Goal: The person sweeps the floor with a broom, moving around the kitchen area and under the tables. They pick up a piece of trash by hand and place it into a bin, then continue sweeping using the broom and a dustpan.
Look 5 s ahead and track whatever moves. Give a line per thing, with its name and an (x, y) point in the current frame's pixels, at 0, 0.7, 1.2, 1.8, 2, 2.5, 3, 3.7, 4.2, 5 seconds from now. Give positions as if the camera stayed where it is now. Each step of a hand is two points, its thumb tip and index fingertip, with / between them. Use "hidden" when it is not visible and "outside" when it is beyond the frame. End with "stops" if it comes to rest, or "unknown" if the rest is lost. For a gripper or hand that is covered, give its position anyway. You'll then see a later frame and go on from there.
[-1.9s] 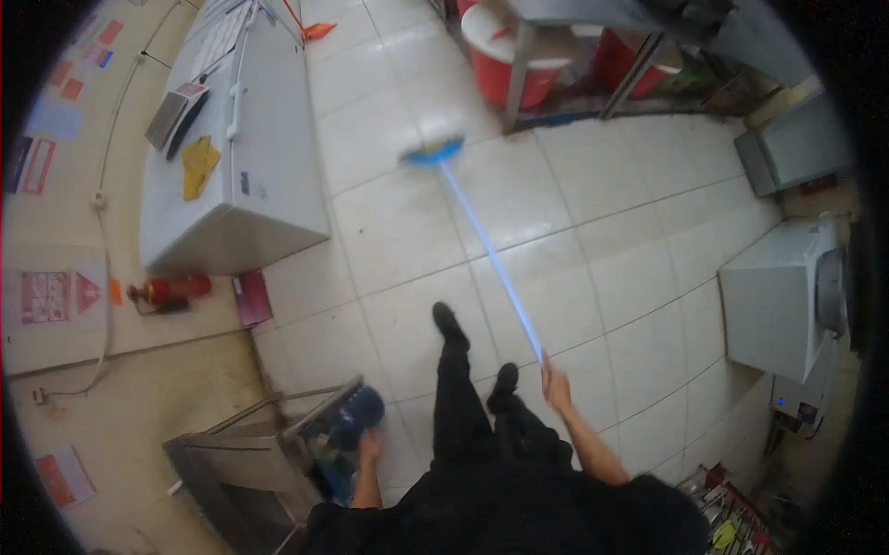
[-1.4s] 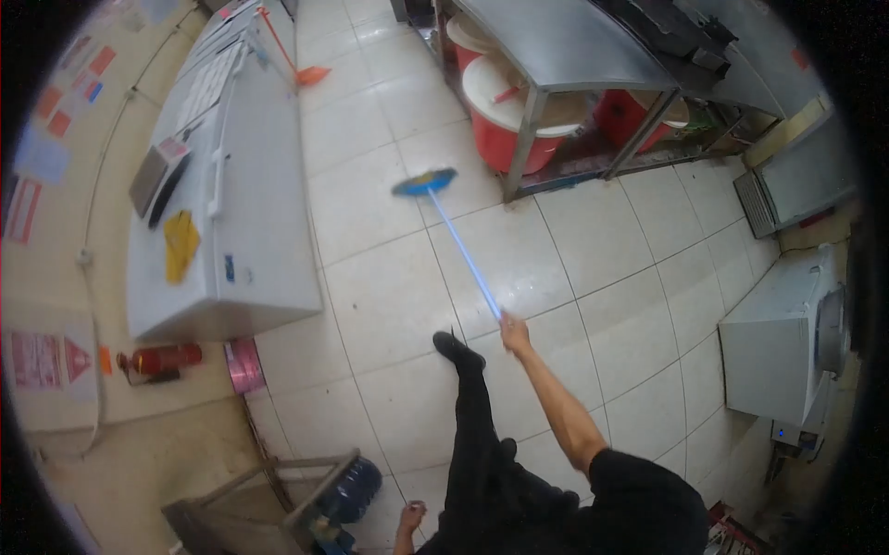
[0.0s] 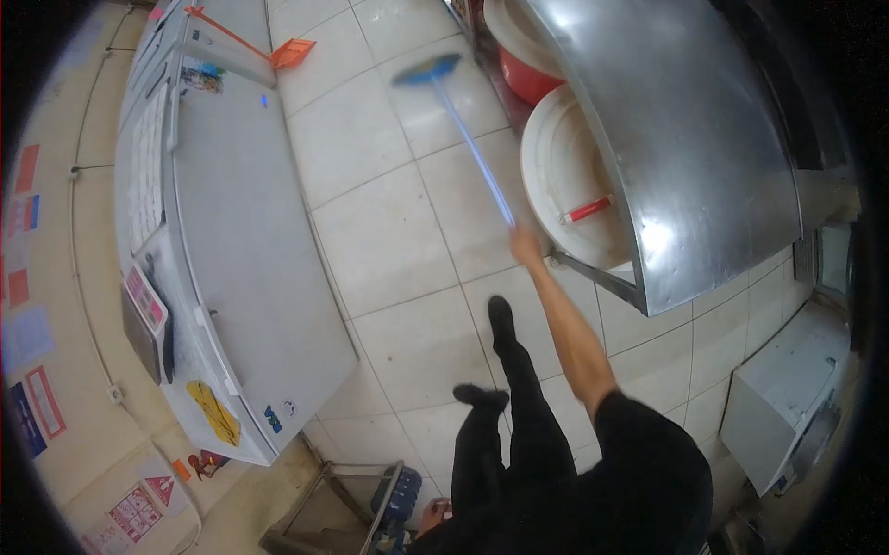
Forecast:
blue long-handled broom: (471, 144) (454, 223) (426, 349) (318, 255) (384, 364) (277, 322) (360, 457) (255, 309) (222, 202) (206, 104)
left hand: (440, 496)/(446, 497) (356, 445)/(351, 437) (227, 399)/(212, 389) (229, 394)/(220, 381) (226, 395)/(218, 383) (230, 403)/(220, 392) (228, 409)/(218, 400) (220, 400)/(213, 388) (222, 391)/(215, 379) (152, 140)/(154, 136)
right hand: (518, 241)/(520, 228) (505, 333)/(509, 326) (479, 485)/(485, 476) (365, 348)/(373, 347) (417, 486)/(422, 490) (321, 385)/(331, 386) (395, 536)/(402, 536) (284, 397)/(294, 395) (242, 257)/(248, 264) (200, 147)/(207, 157)

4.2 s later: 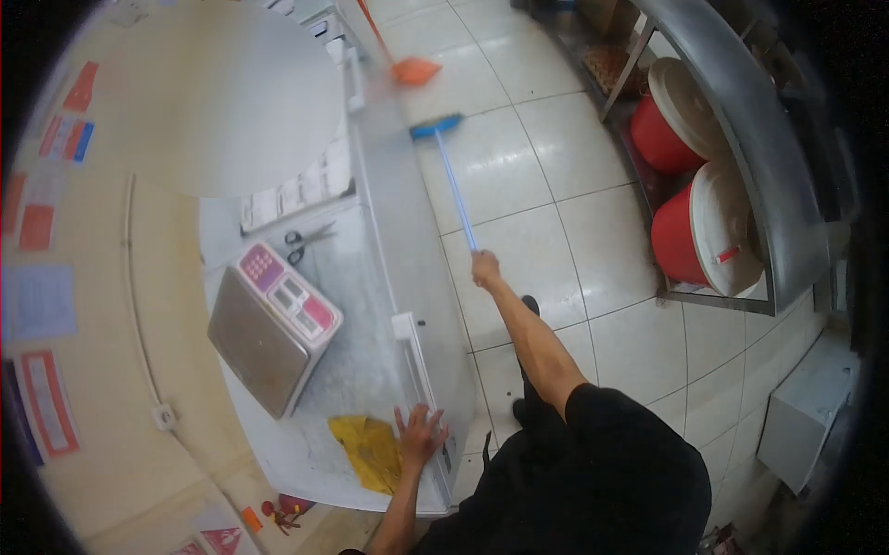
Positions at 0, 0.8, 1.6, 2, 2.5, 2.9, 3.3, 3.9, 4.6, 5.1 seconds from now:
blue long-handled broom: (456, 189) (460, 72) (473, 91) (423, 45) (534, 113) (494, 31) (562, 101) (576, 40) outside outside
orange long-handled dustpan: (400, 68) (400, 68) (385, 33) outside outside (450, 58) (456, 106) (481, 96) (509, 85) (500, 40)
left hand: (444, 424)/(439, 408) (379, 75)/(376, 73) outside outside outside outside (420, 45)/(426, 49) (455, 50)/(456, 56) (475, 28)/(481, 32) outside
right hand: (477, 258)/(477, 268) (514, 113)/(518, 128) (516, 81)/(524, 93) (454, 72)/(457, 80) (600, 177)/(601, 190) (531, 71)/(532, 79) (628, 141)/(623, 151) (631, 97)/(632, 104) (602, 24)/(601, 28) (585, 5)/(586, 11)

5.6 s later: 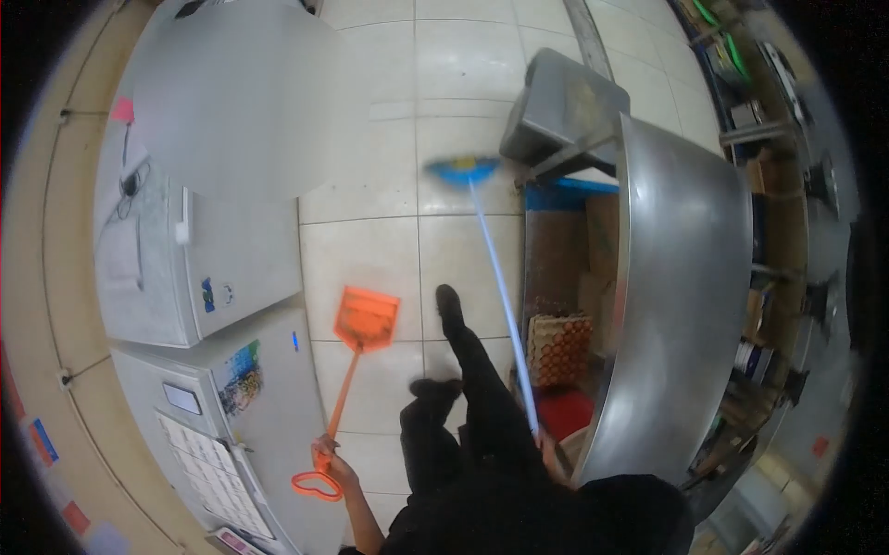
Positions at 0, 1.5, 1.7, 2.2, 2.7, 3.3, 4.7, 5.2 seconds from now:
blue long-handled broom: (504, 296) (186, 217) (188, 161) (252, 124) outside (329, 61) outside (362, 118)
orange long-handled dustpan: (358, 350) (374, 365) stops
left hand: (319, 438)/(331, 447) (300, 425)/(309, 433) (308, 415)/(318, 422) (286, 143)/(274, 146) outside (336, 108)/(332, 111) (391, 2)/(390, 2) (390, 146)/(383, 146)
right hand: (539, 411)/(532, 405) (198, 136)/(199, 136) (198, 97)/(201, 94) (234, 44)/(243, 46) outside outside outside (391, 16)/(389, 17)

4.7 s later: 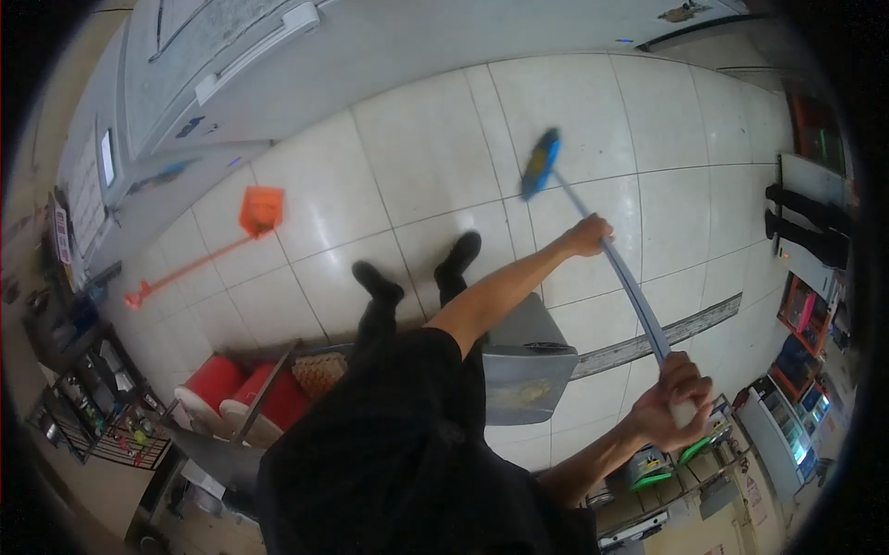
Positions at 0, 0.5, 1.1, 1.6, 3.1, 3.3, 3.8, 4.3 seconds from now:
blue long-handled broom: (611, 253) (395, 265) (570, 297) (363, 251) (576, 210) (409, 131) (641, 63) (612, 64)
left hand: (601, 244)/(601, 241) (401, 261)/(399, 254) (583, 292)/(577, 288) (373, 248)/(372, 243) (564, 220)/(550, 207) (400, 148)/(399, 142) (636, 104)/(631, 101) (572, 95)/(572, 90)
right hand: (700, 411)/(673, 402) (513, 322)/(511, 321) (705, 519)/(680, 498) (473, 279)/(459, 289) (780, 387)/(757, 375) (577, 124)/(558, 144) (807, 100)/(796, 114) (744, 97)/(740, 105)

